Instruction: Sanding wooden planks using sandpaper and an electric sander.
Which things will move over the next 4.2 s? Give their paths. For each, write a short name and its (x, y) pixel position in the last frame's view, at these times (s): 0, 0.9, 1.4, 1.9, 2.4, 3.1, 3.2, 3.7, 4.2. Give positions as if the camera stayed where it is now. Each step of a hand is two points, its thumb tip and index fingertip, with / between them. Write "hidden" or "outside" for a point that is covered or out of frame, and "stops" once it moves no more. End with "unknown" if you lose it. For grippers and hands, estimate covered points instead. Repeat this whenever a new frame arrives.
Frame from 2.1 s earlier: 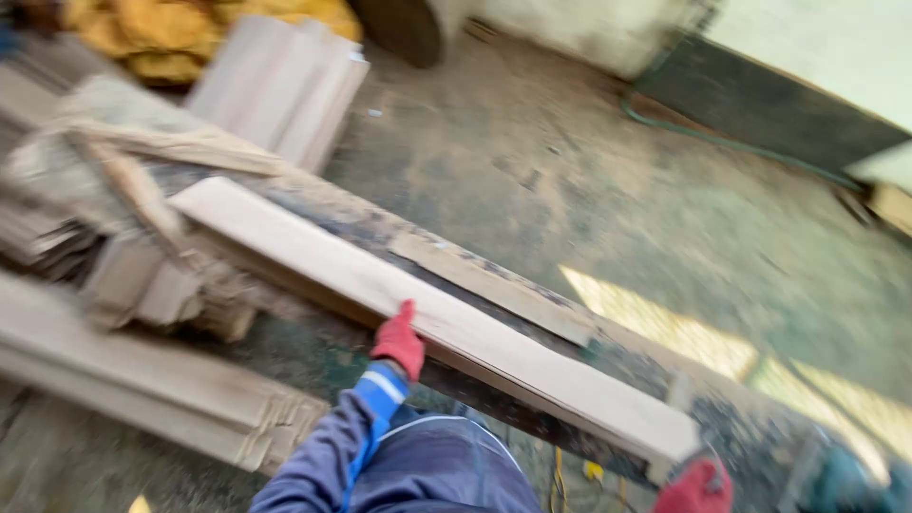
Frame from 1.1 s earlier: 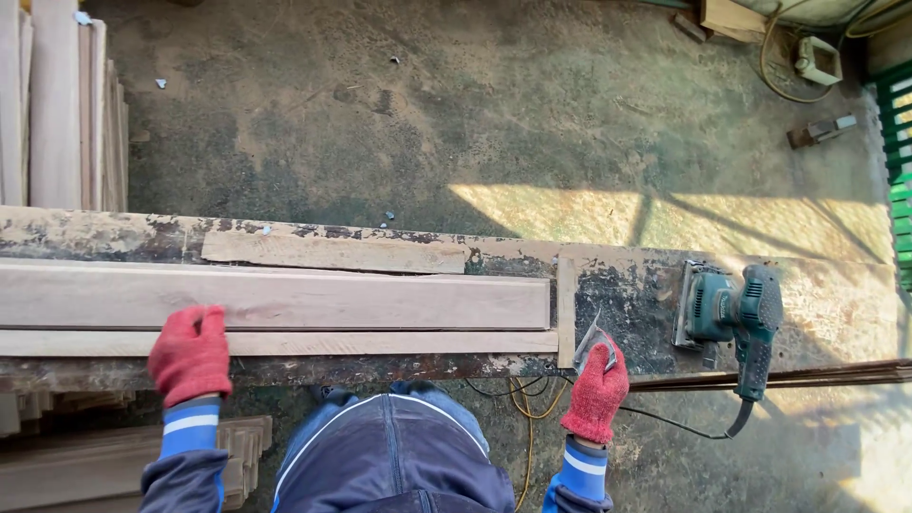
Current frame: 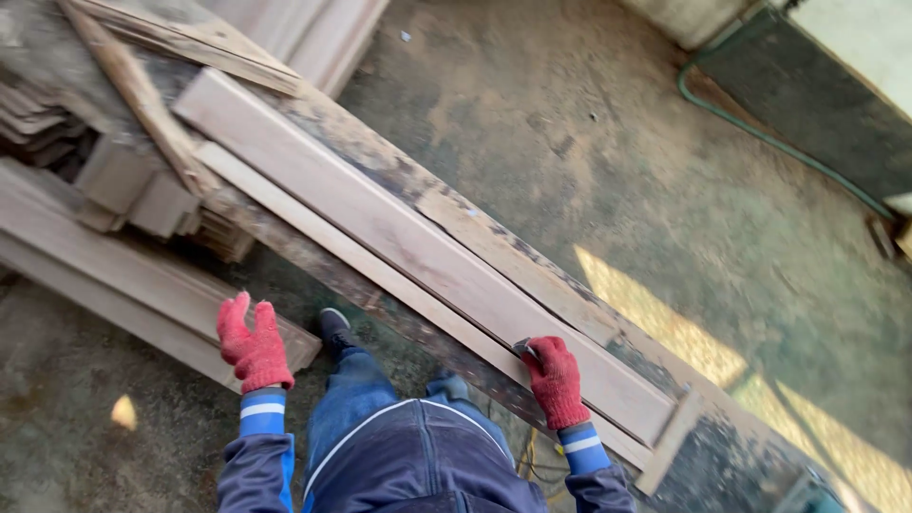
folded piece of sandpaper: (524, 348) (406, 266) (299, 191) (206, 103) (204, 129) (184, 111) (181, 109) (200, 122) hidden
left hand: (267, 301)/(246, 290) (119, 171)/(104, 149) (181, 77)/(187, 78) (175, 68)/(182, 84) (170, 62)/(177, 79) (186, 74)/(191, 86) stops
right hand: (519, 353)/(527, 340) (402, 271)/(403, 265) (295, 193)/(302, 190) (197, 108)/(210, 107) (198, 130)/(213, 130) (179, 118)/(193, 115) (175, 115)/(191, 112) (190, 126)/(207, 125) (174, 110)/(189, 108)

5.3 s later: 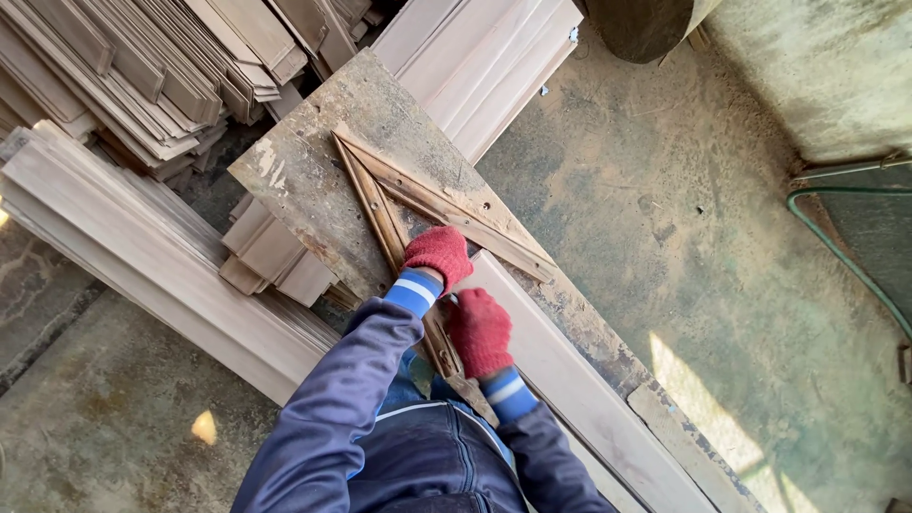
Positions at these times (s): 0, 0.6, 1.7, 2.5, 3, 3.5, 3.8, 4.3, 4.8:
folded piece of sandpaper: (452, 299) (453, 293) hidden (511, 355) (502, 348) (480, 326) (450, 295) (553, 401) (564, 411)
left hand: (462, 262)/(451, 259) (465, 260)/(452, 258) (463, 254)/(451, 251) (456, 263)/(448, 259) (463, 278)/(448, 268) (463, 275)/(449, 265) (460, 274)/(448, 266) (460, 271)/(454, 262) (507, 333)/(474, 272)
right hand: (452, 306)/(463, 304) (452, 304)/(465, 304) (445, 304)/(461, 306) (498, 354)/(508, 354) (491, 348)/(503, 350) (470, 327)/(485, 330) (445, 304)/(460, 306) (550, 404)/(553, 399) (563, 417)/(566, 413)

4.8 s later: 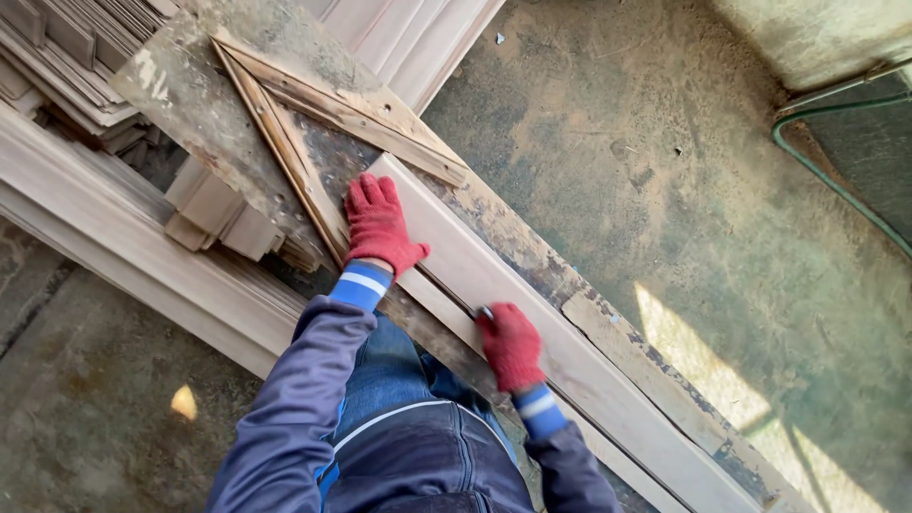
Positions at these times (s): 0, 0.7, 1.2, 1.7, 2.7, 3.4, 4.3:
folded piece of sandpaper: (483, 313) (492, 327) (399, 246) (413, 252) (550, 373) (499, 324) (403, 248)
left hand: (425, 245)/(379, 178) (426, 252)/(379, 185) (381, 188)/(372, 184) (382, 183)/(372, 191) (521, 310)/(490, 265) (501, 306)/(493, 270) (382, 217)/(370, 191)
right hand: (482, 319)/(485, 316) (485, 328)/(495, 332) (397, 245)/(408, 253) (411, 254)/(422, 260) (543, 374)/(554, 376) (493, 330)/(507, 334) (399, 250)/(418, 257)

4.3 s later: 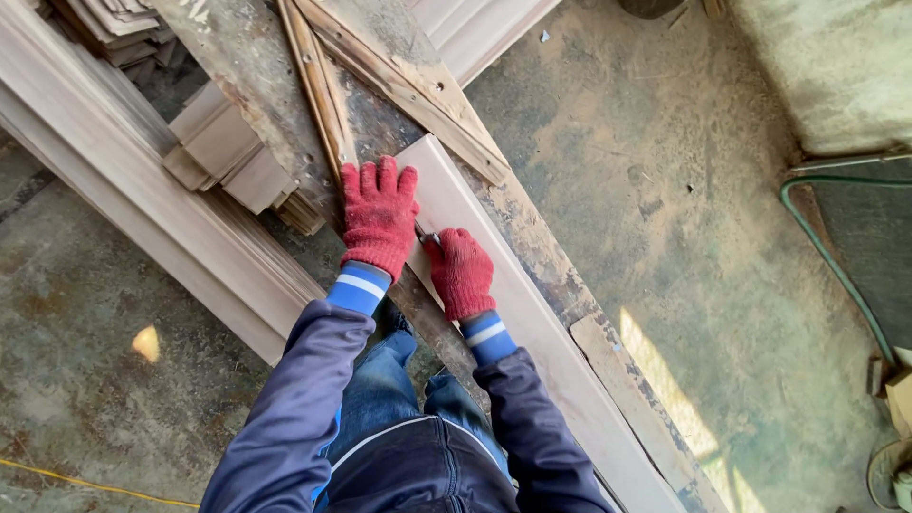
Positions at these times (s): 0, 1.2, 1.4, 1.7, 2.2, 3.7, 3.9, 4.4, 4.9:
folded piece of sandpaper: (430, 239) (625, 505) (577, 443) (599, 466) (615, 490) outside (625, 507) outside outside
left hand: (417, 203)/(410, 173) (585, 390)/(570, 346) (592, 396)/(575, 351) (594, 396)/(576, 352) (592, 394)/(574, 350) (608, 478)/(618, 453) (610, 476)/(617, 452) (636, 499)/(623, 461) (635, 497)/(621, 461)
right hand: (426, 241)/(443, 252) (616, 502)/(623, 505) (572, 443)/(584, 450) (592, 468)/(605, 475) (609, 491)/(620, 498) outside (625, 511)/outside outside outside

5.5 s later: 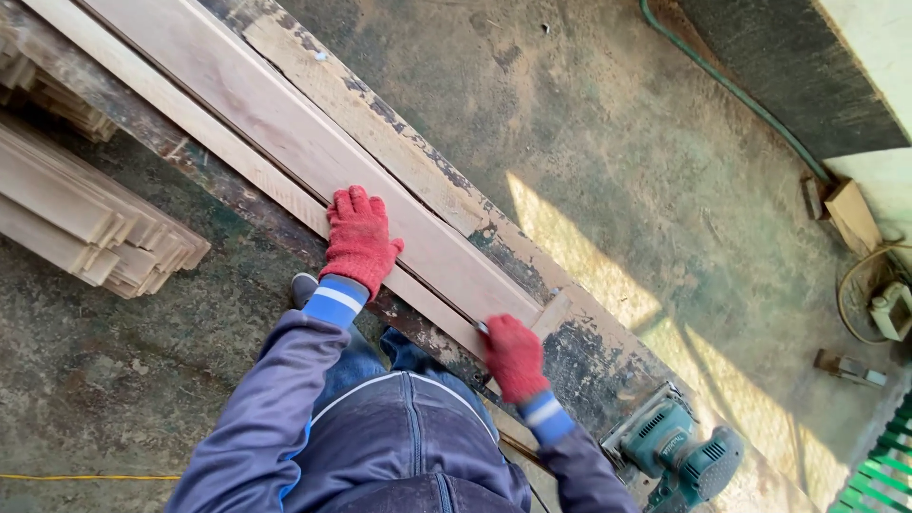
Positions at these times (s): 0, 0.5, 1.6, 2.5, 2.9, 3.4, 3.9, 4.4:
folded piece of sandpaper: (482, 328) (516, 356) (440, 292) (394, 266) (310, 203) outside outside (417, 272)
left hand: (400, 240)/(372, 200) (401, 243)/(373, 202) (400, 241)/(372, 201) (365, 234)/(367, 216) (148, 224)/(139, 195) (23, 127)/(15, 101) (3, 82)/outside (202, 207)/(200, 181)
right hand: (478, 329)/(490, 333) (506, 357)/(518, 359) (439, 296)/(450, 298) (401, 270)/(416, 274) (341, 219)/(354, 220) (124, 52)/(136, 48) (105, 31)/(127, 38) (426, 285)/(442, 289)

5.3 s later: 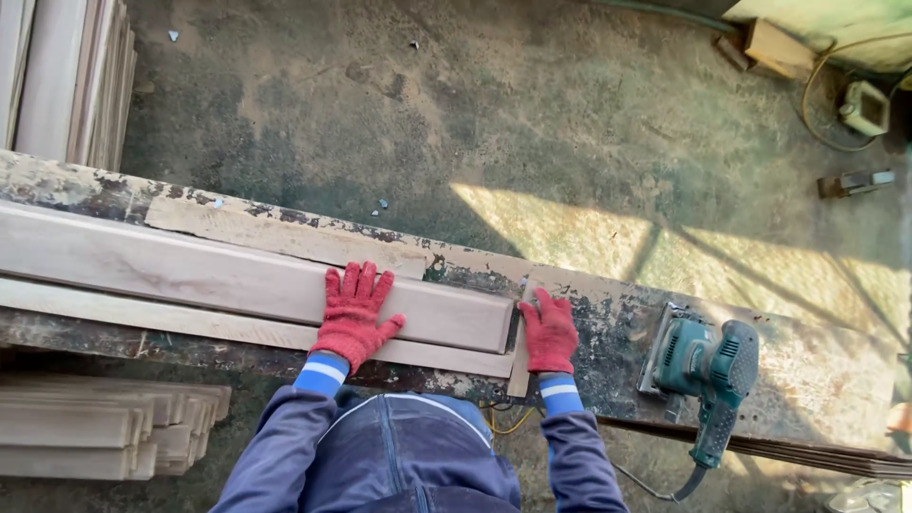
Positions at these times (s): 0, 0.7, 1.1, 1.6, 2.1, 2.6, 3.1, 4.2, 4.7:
long pale wooden plank: (178, 278) (178, 278) (178, 278) (227, 267) (121, 329) (64, 429) outside outside outside
folded piece of sandpaper: (533, 299) (606, 336) (613, 364) hidden hidden hidden hidden hidden hidden
left hand: (402, 321)/(389, 275) (400, 342)/(388, 274) (381, 331)/(353, 294) (329, 363)/(334, 351) (212, 455)/(223, 449) (50, 509)/(65, 499) outside outside outside
right hand: (516, 304)/(529, 296) (608, 325)/(629, 315) (454, 308)/(474, 285) (469, 322)/(490, 334) (410, 364)/(421, 368) outside/(180, 496) outside outside outside

